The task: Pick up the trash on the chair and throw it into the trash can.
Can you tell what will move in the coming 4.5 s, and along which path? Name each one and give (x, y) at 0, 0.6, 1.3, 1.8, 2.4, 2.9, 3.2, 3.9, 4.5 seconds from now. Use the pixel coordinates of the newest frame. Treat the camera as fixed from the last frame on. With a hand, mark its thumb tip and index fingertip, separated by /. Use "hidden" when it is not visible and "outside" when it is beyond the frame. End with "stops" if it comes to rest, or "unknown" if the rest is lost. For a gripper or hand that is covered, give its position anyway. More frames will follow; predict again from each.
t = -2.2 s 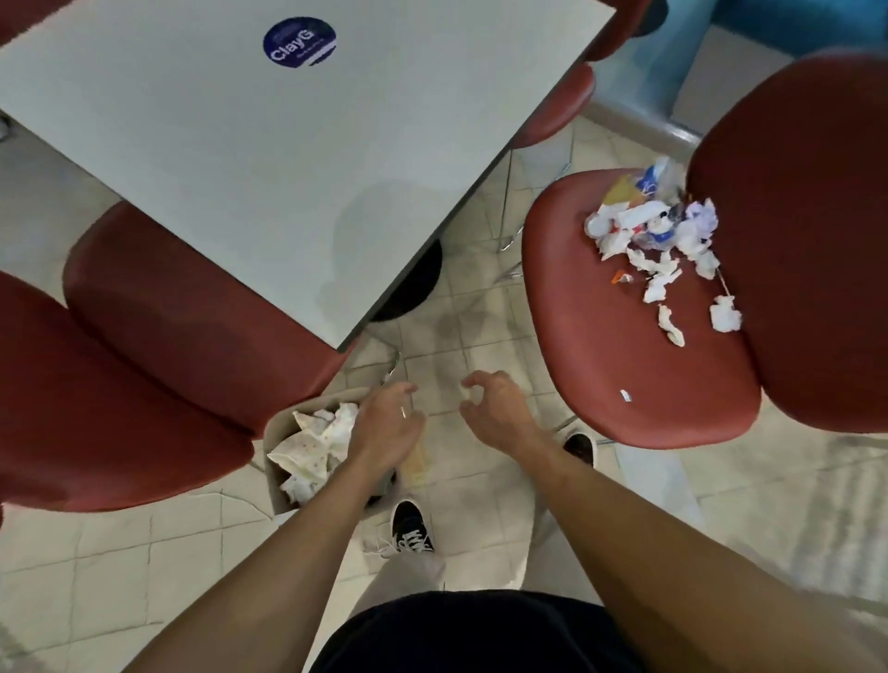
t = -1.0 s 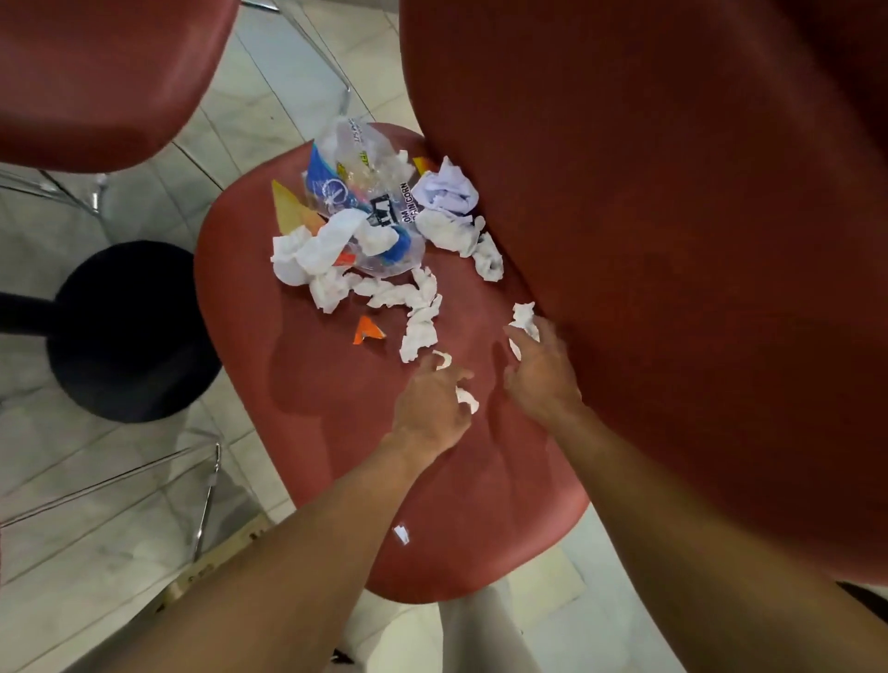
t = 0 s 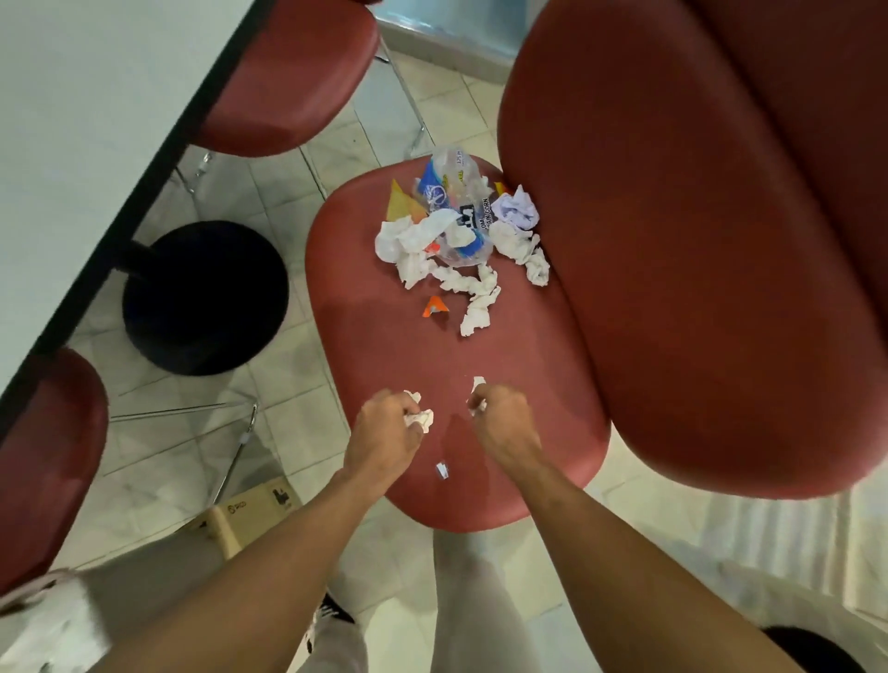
twisted white tissue: (419, 415) (212, 559) outside outside hidden hidden hidden hidden hidden
crumpled white tissue: (479, 389) (299, 495) outside hidden hidden hidden hidden hidden hidden
long crumpled white tissue: (479, 303) (479, 303) (479, 303) (479, 303) (479, 303) (479, 303) (479, 303) (488, 315) (491, 357)
small twisted white tissue: (452, 280) (452, 280) (452, 280) (452, 280) (452, 280) (452, 280) (452, 280) (454, 306) (455, 336)
left hand: (417, 423)/(420, 412) (187, 585)/(190, 564) outside outside (257, 452)/(263, 432) (419, 321)/(421, 304) (453, 290)/(468, 272) (467, 294)/(480, 288) (433, 344)/(443, 332)
right hand: (481, 412)/(467, 408) (293, 542)/(274, 530) outside (106, 668)/(104, 638) (348, 434)/(347, 404) (479, 332)/(478, 307) (484, 316)/(490, 286) (489, 325)/(490, 315) (487, 373)/(492, 357)

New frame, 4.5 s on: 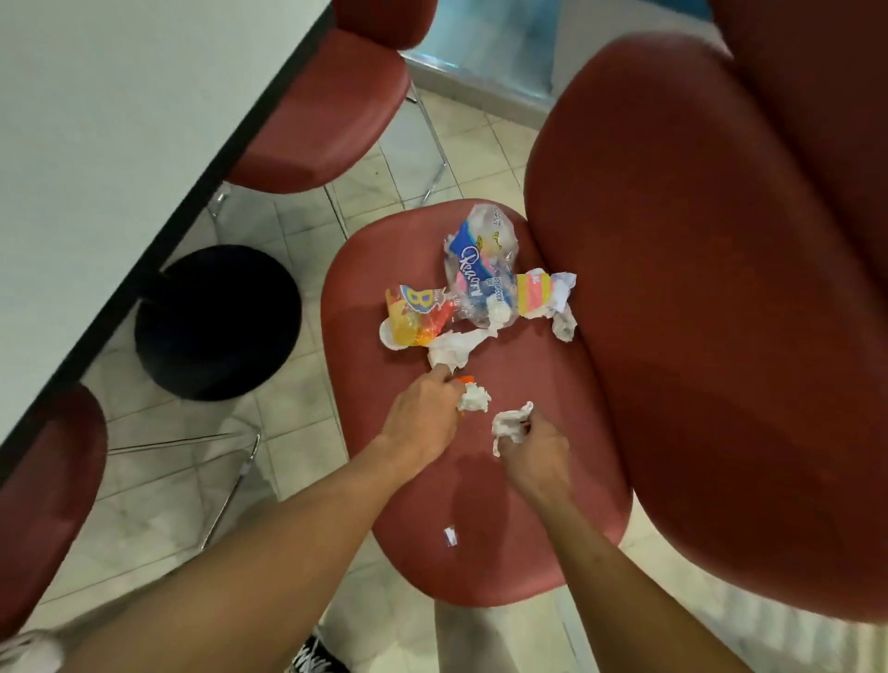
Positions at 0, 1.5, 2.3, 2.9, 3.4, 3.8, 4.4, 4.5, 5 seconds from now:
long crumpled white tissue: (511, 423) outside hidden hidden hidden hidden hidden hidden hidden
small twisted white tissue: (473, 397) outside hidden hidden hidden hidden hidden hidden hidden
white tissue strip: (468, 340) (468, 340) (468, 340) (468, 340) (468, 340) (470, 340) (461, 336) (455, 335) (386, 367)
small white tissue wad: (498, 314) (498, 314) (498, 314) (498, 314) (498, 314) (498, 314) (489, 329) (486, 334) (425, 373)
left hand: (450, 406)/(461, 393) outside outside (339, 449)/(329, 401) (455, 366)/(454, 333) (457, 366)/(475, 351) (436, 367)/(455, 353) (432, 367)/(449, 353) (357, 413)/(383, 402)
right hand: (506, 440)/(511, 422) outside outside/(95, 622) (403, 467)/(422, 408) (491, 363)/(501, 326) (488, 348)/(479, 318) (495, 350)/(489, 333) (490, 355)/(485, 340) (429, 393)/(426, 378)

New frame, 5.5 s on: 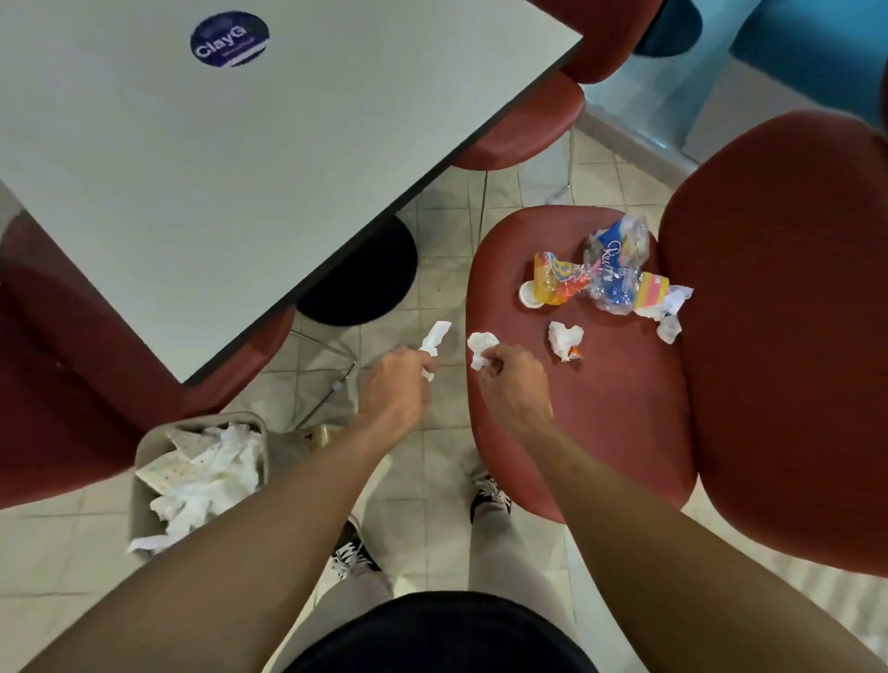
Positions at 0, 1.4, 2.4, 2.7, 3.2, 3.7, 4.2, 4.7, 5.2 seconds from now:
white tissue strip: (436, 337) (170, 506) hidden hidden hidden hidden hidden hidden hidden
small white tissue wad: (481, 347) (217, 490) hidden hidden hidden hidden hidden hidden hidden
crumpled white napkin: (565, 339) (565, 339) (565, 339) (565, 339) (571, 341) (570, 341) (565, 344) (461, 385) (320, 446)
crumpled lavender paper: (676, 298) (676, 298) (676, 298) (676, 298) (677, 295) (684, 311) (691, 325) (537, 374) (396, 424)
large white tissue wad: (651, 312) (651, 312) (651, 312) (651, 312) (651, 312) (651, 312) (654, 334) (634, 389) (634, 389)
left hand: (418, 376)/(436, 366) (155, 524)/(159, 507) (479, 352)/(482, 335) (559, 330)/(561, 313) (566, 344)/(581, 332) (568, 342)/(572, 338) (567, 351)/(566, 345) (461, 392)/(457, 382) (316, 458)/(312, 449)
right hand: (490, 369)/(481, 356) (225, 498)/(221, 457) (543, 359)/(550, 329) (624, 335)/(639, 312) (662, 320)/(676, 294) (675, 322)/(680, 306) (678, 333)/(683, 323) (543, 391)/(533, 383) (398, 442)/(394, 425)

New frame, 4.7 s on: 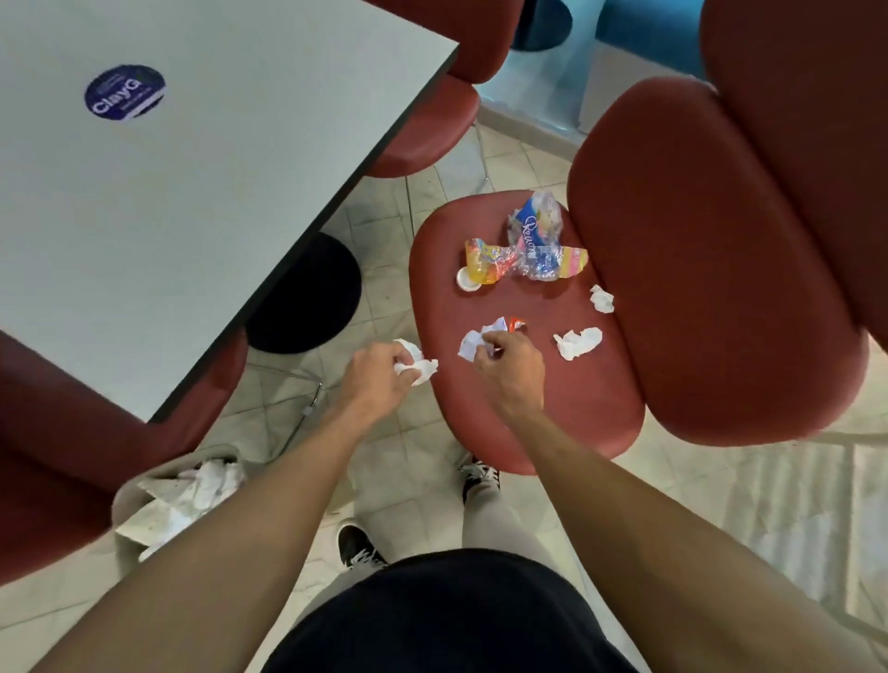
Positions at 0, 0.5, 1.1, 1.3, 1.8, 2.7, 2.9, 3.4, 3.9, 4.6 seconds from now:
crumpled white napkin: (416, 364) (298, 444) (215, 507) (176, 524) (99, 540) (124, 534) (129, 538) hidden hidden hidden
crumpled lavender paper: (481, 340) (361, 414) (288, 458) (255, 476) (189, 502) (202, 481) stops
left hand: (416, 369)/(412, 362) (295, 455)/(289, 449) (215, 518)/(206, 518) (171, 534)/(166, 535) (98, 549)/(98, 545) (120, 543)/(132, 526) (119, 535)/(128, 520) (168, 483)/(181, 471) (366, 430)/(365, 407) (502, 357)/(503, 341)
right hand: (487, 350)/(477, 346) (367, 421)/(361, 408) (285, 462)/(280, 462) (242, 483)/(241, 471) (165, 509)/(165, 500) (186, 533)/(187, 515) (171, 529)/(180, 514) (211, 482)/(245, 443) (420, 436)/(444, 399) (570, 353)/(586, 332)

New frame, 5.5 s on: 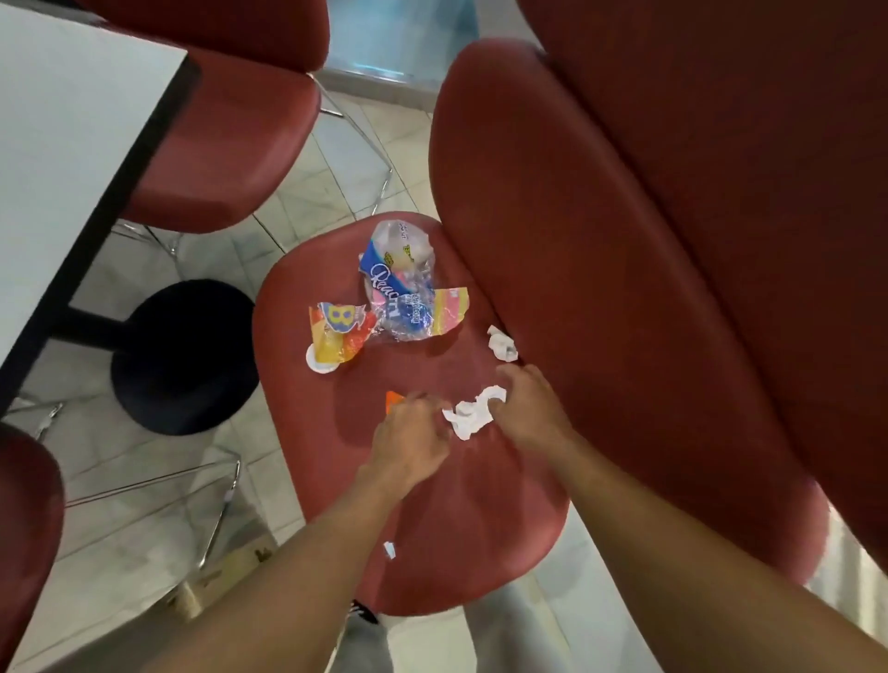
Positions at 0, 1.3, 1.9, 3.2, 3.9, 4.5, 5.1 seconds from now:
large white tissue wad: (473, 413) (336, 483) outside outside stops
small crumpled white tissue: (502, 344) (378, 425) outside outside outside outside outside
left hand: (446, 424)/(456, 403) (321, 515)/(331, 499) outside outside outside outside/(107, 639) (240, 439)/(246, 411)
right hand: (498, 400)/(495, 378) (379, 467)/(375, 467) outside outside outside (195, 658)/(205, 605) (302, 447)/(313, 409)

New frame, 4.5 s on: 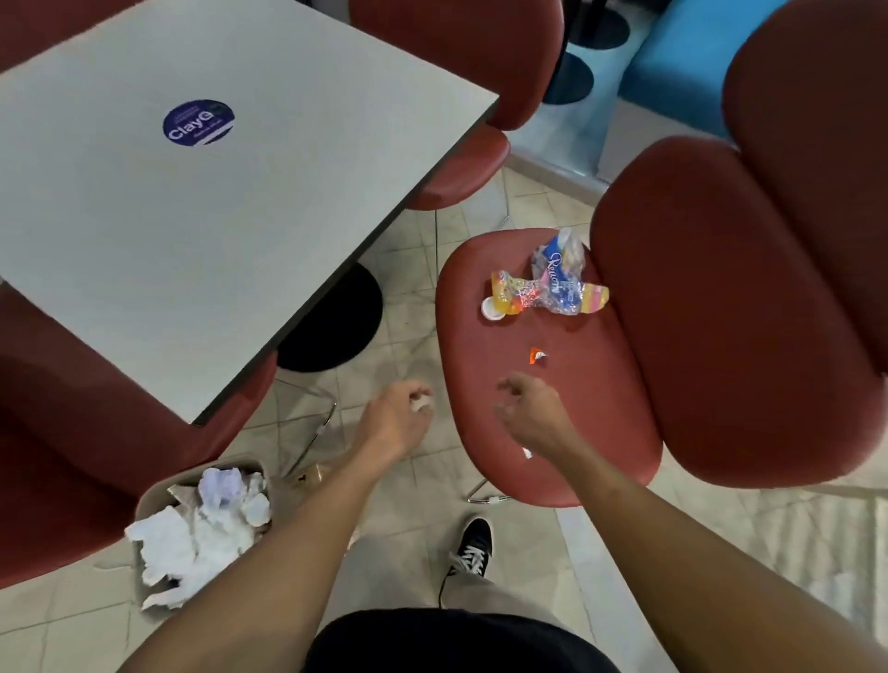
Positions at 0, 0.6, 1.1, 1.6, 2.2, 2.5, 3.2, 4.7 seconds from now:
white plastic cap: (493, 308) (493, 308) (493, 308) (499, 320) (507, 353) (499, 386) (358, 457) (198, 588)
orange wrapper scrap: (537, 357) (537, 357) (541, 355) (535, 382) (539, 391) (543, 406) (437, 446) hidden
left hand: (429, 401)/(434, 389) (494, 316)/(497, 302) (496, 312)/(493, 287) (504, 324)/(494, 311) (517, 365)/(504, 338) (511, 397)/(494, 367) (371, 465)/(344, 436) (201, 579)/(172, 547)
right hand: (500, 406)/(497, 386) (536, 330)/(538, 313) (539, 338)/(544, 330) (540, 368)/(535, 359) (549, 387)/(541, 380) (551, 405)/(547, 398) (430, 456)/(428, 448) (315, 581)/(319, 548)

